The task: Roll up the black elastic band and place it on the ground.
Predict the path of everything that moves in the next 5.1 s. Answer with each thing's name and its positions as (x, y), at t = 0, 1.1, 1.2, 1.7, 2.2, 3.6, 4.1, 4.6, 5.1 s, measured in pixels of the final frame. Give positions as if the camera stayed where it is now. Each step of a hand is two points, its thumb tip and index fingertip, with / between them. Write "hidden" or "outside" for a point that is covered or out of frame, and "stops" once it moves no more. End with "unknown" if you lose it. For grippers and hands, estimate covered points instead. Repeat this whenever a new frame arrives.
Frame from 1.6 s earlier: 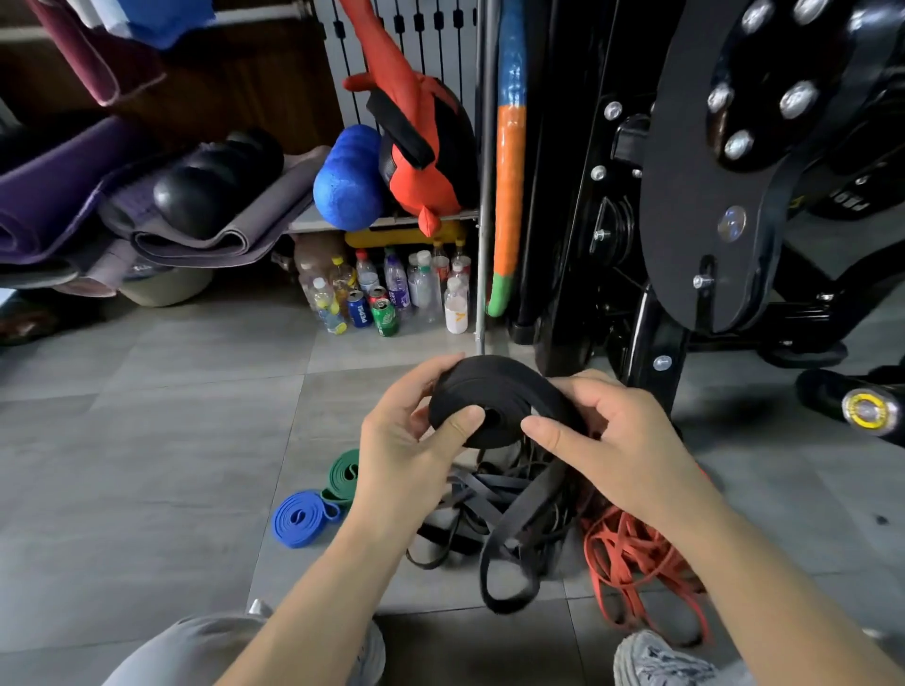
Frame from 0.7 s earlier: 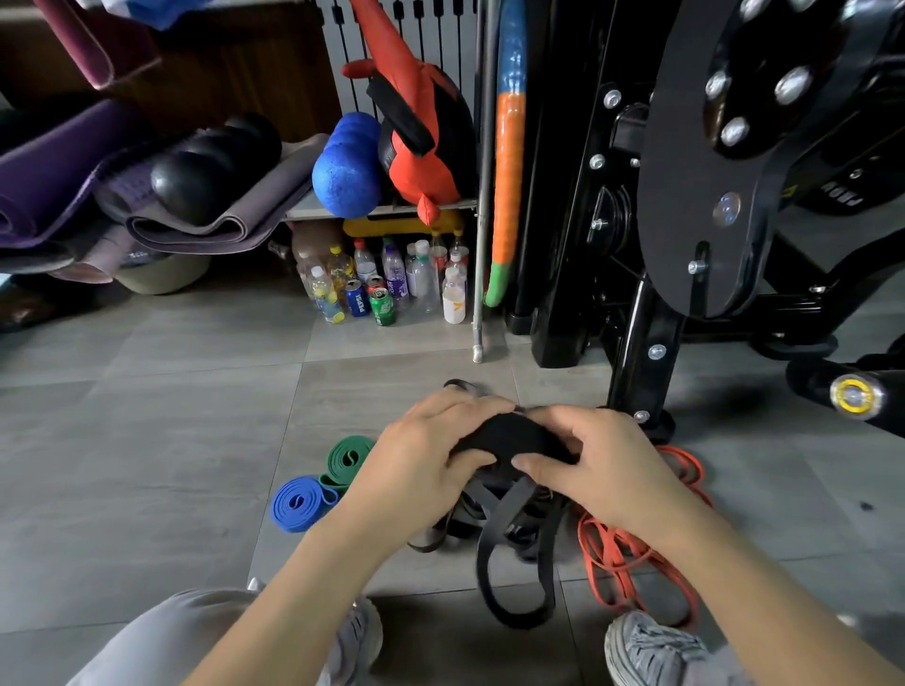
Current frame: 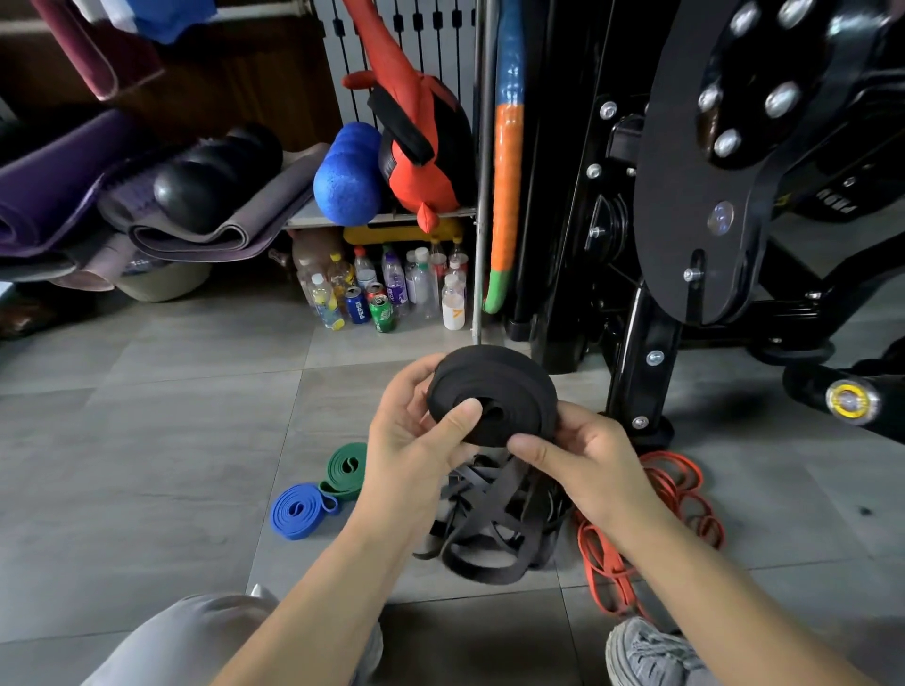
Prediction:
black elastic band: (492, 399) (495, 418) (495, 417) (525, 450) (505, 424) (485, 410) (464, 402) (495, 431) (496, 418)
left hand: (475, 406)/(458, 363) (481, 408)/(474, 355) (486, 407)/(478, 358) (499, 464)/(519, 398) (487, 434)/(481, 363) (462, 419)/(448, 353) (446, 409)/(428, 346) (487, 445)/(463, 355) (465, 425)/(467, 364)
right hand: (507, 443)/(501, 420) (522, 450)/(512, 403) (521, 443)/(517, 401) (524, 467)/(521, 422) (537, 448)/(537, 415) (520, 459)/(513, 406) (510, 441)/(505, 402) (510, 447)/(503, 403) (517, 435)/(520, 407)

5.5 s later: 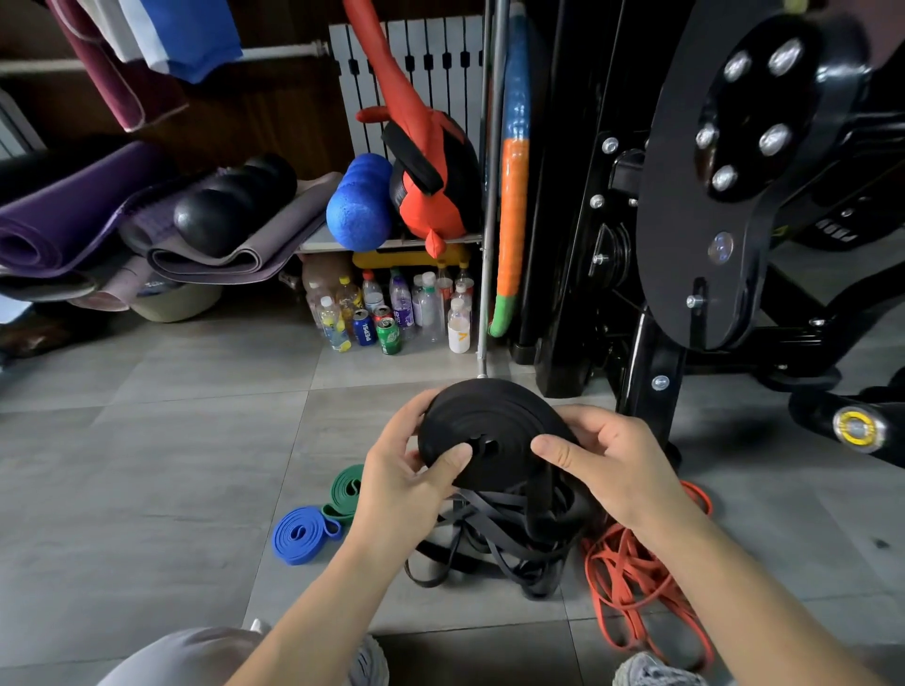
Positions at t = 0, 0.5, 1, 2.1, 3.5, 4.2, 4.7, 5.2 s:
black elastic band: (495, 434) (511, 437) (510, 447) (452, 454) (463, 515) (476, 536) (450, 559) (497, 582)
left hand: (465, 446)/(457, 394) (481, 446)/(472, 391) (490, 464)/(471, 415) (432, 449)/(429, 409) (436, 495)/(445, 459) (448, 524)/(454, 464) (426, 525)/(437, 477) (474, 569)/(543, 489)
right hand: (531, 446)/(531, 417) (551, 450)/(548, 422) (534, 453)/(533, 424) (562, 469)/(568, 455) (522, 481)/(507, 433) (483, 520)/(472, 464) (489, 546)/(480, 487) (488, 554)/(513, 503)

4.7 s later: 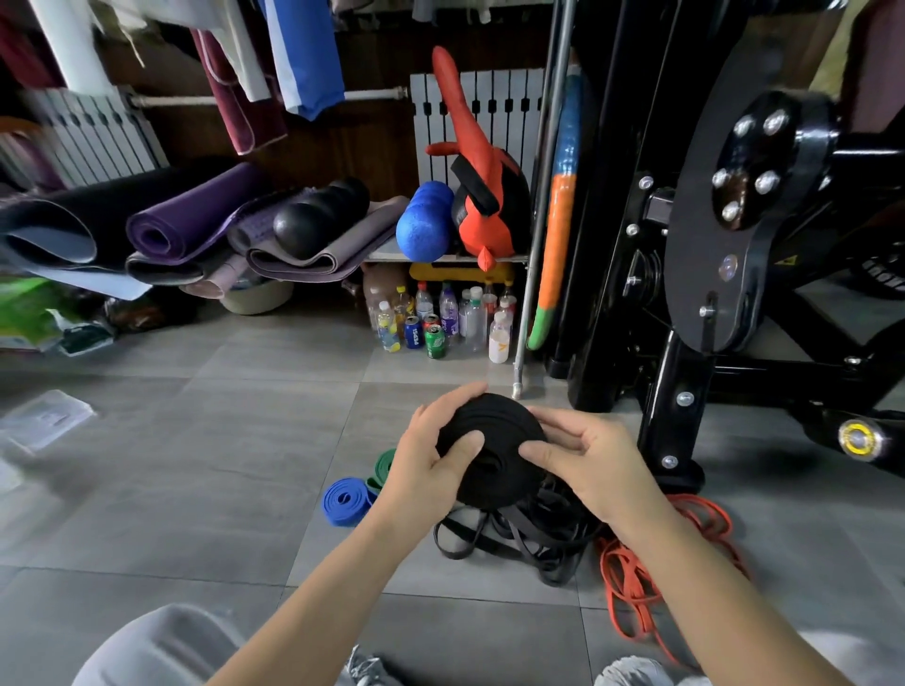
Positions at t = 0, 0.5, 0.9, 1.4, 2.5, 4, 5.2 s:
black elastic band: (492, 451) (523, 476) (506, 447) (519, 440) (391, 534) (353, 557) hidden
left hand: (476, 431)/(491, 383) (506, 474)/(561, 406) (493, 442)/(508, 383) (492, 433)/(493, 378) (361, 523)/(361, 504) (387, 508)/(385, 495) (532, 334)/(527, 331)
right hand: (520, 453)/(517, 408) (518, 458)/(539, 423) (546, 434)/(542, 413) (517, 438)/(547, 392) (381, 503)/(398, 489) (437, 499)/(442, 482) (572, 261)/(563, 243)

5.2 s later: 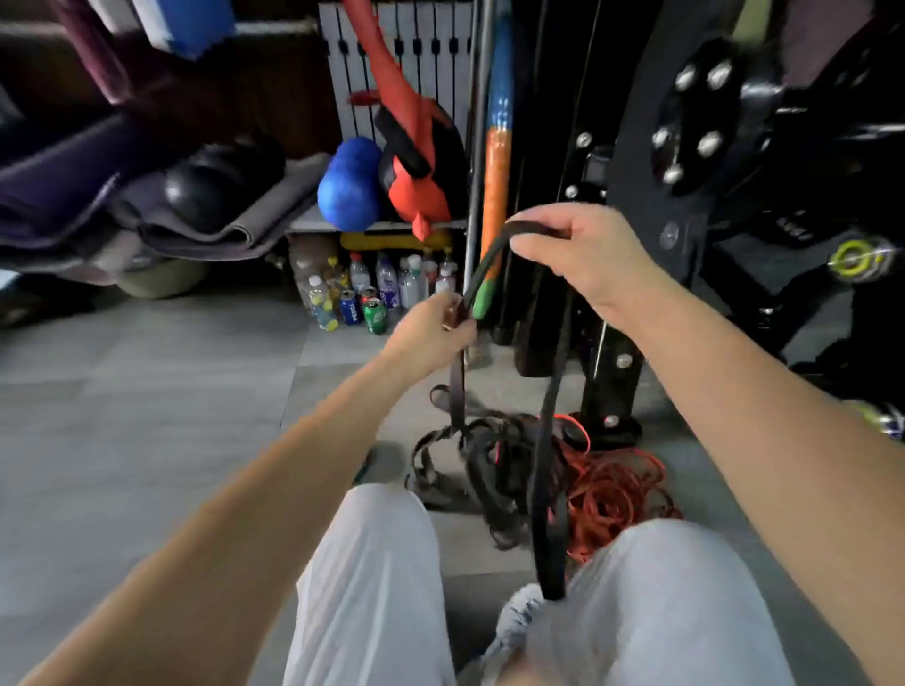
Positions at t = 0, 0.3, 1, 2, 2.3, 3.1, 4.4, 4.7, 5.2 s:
black elastic band: (512, 233) (503, 200) (463, 301) (474, 474) (479, 461) (488, 486) (473, 467) (469, 462) (480, 485)
left hand: (473, 322)/(467, 319) (452, 319)/(447, 321) (435, 236)/(452, 230) (451, 493)/(451, 450) (463, 492)/(460, 479) (463, 504)/(446, 478) (448, 483)/(455, 456) (448, 472)/(462, 447) (471, 497)/(483, 455)
right hand: (511, 245)/(501, 225) (550, 237)/(548, 221) (446, 344)/(448, 328) (477, 486)/(464, 467) (507, 473)/(490, 455) (494, 498)/(480, 484) (485, 493)/(475, 472) (478, 493)/(475, 471) (472, 495)/(459, 470)

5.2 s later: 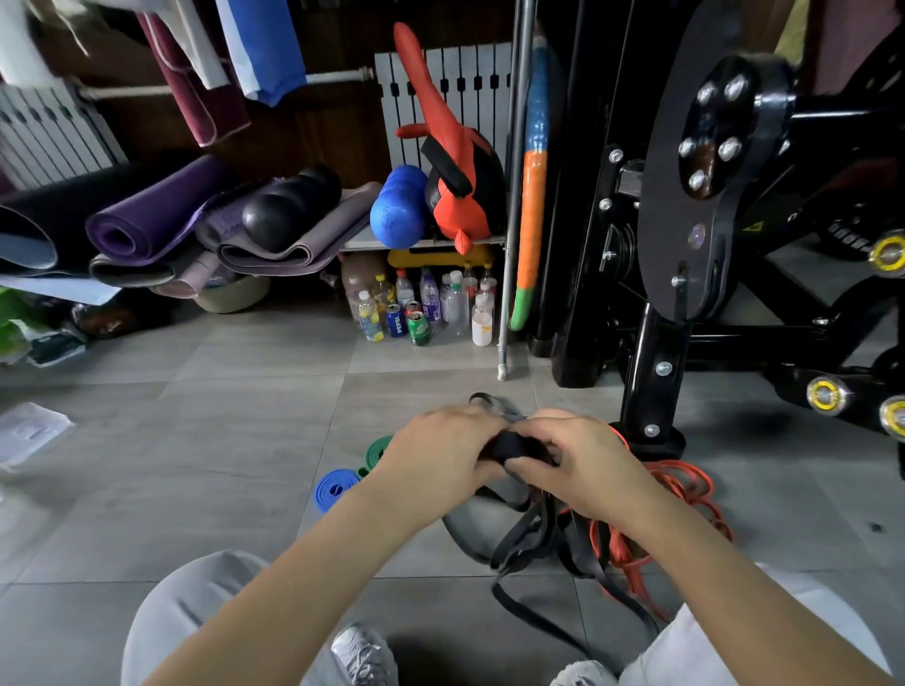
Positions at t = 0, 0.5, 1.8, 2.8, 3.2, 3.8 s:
black elastic band: (513, 448) (508, 414) (515, 447) (506, 438) (513, 418) (479, 362)
left hand: (506, 458)/(517, 423) (512, 423)/(516, 393) (509, 454)/(519, 426) (494, 440)/(507, 425) (493, 421)/(501, 394) (459, 369)/(473, 354)
right hand: (506, 456)/(495, 435) (529, 451)/(522, 424) (510, 463)/(508, 452) (502, 459)/(498, 436) (527, 452)/(523, 432) (488, 389)/(488, 357)

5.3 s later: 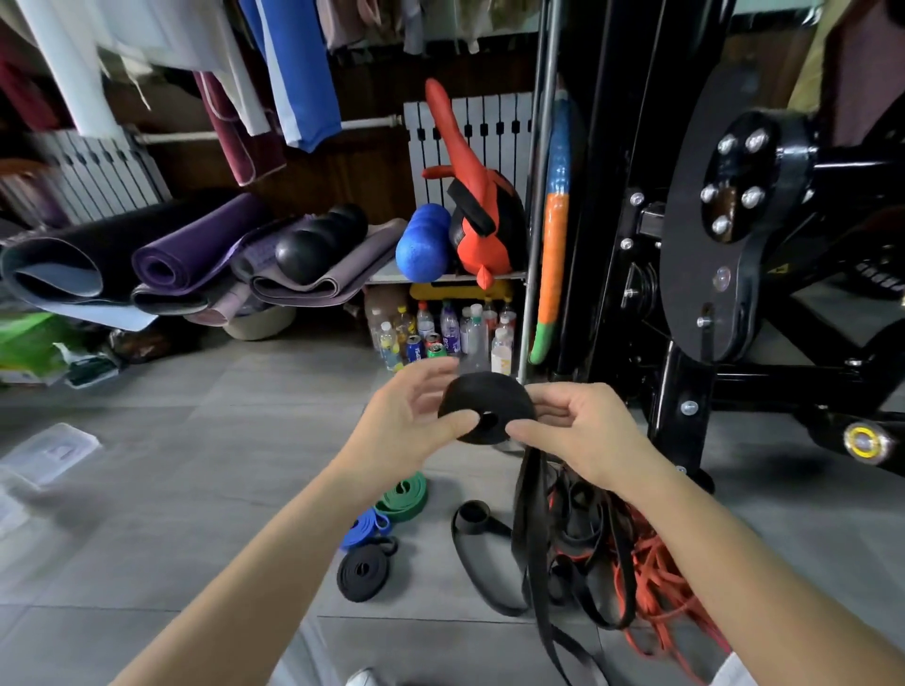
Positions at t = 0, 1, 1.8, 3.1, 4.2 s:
black elastic band: (486, 407) (485, 405) (504, 412) (519, 378) (506, 404)
left hand: (472, 414)/(466, 364) (478, 411)/(498, 364) (495, 410)/(508, 372) (502, 375)/(501, 338) (493, 399)/(505, 345)
right hand: (505, 429)/(496, 396) (500, 413)/(490, 391) (525, 423)/(523, 394) (546, 394)/(549, 361) (526, 408)/(522, 374)

